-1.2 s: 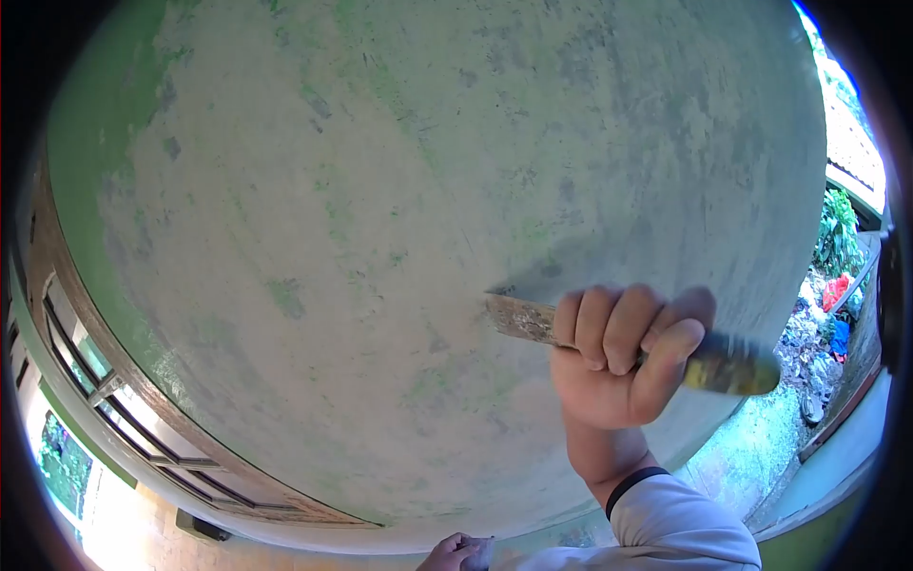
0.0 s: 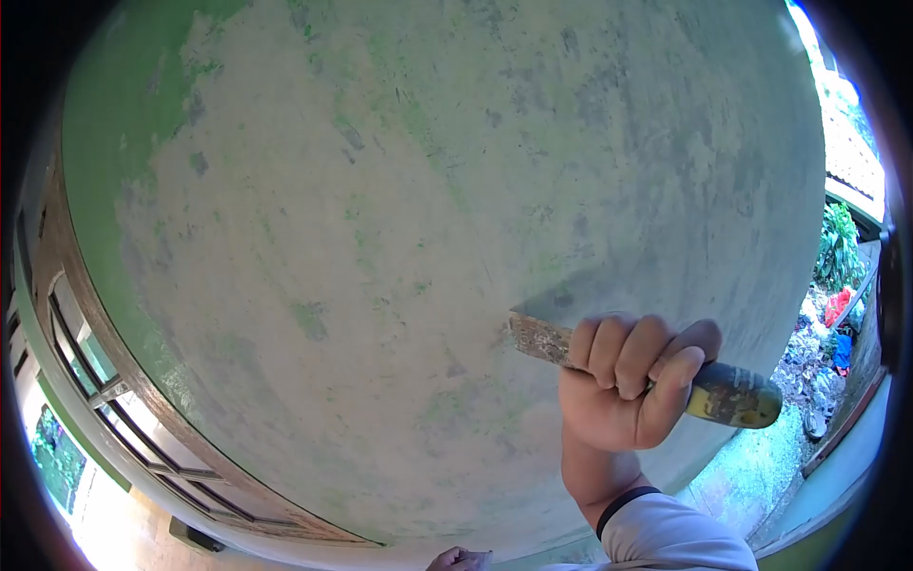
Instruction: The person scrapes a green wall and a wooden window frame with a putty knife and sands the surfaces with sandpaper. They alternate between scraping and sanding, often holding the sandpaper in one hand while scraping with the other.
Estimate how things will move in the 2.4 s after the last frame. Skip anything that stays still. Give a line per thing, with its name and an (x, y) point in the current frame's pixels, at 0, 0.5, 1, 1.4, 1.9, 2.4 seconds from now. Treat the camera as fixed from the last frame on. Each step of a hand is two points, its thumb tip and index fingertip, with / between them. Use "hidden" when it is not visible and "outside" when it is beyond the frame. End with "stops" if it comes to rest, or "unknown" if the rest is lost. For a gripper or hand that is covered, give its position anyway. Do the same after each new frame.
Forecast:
putty knife with yellow and black handle: (645, 370) (684, 418) (694, 409) (732, 413) (706, 381) (551, 570)
right hand: (716, 376)/(678, 381) (752, 411)/(718, 410) (753, 408)/(718, 400) (776, 410)/(753, 413) (740, 373)/(701, 375) (545, 566)/(531, 557)

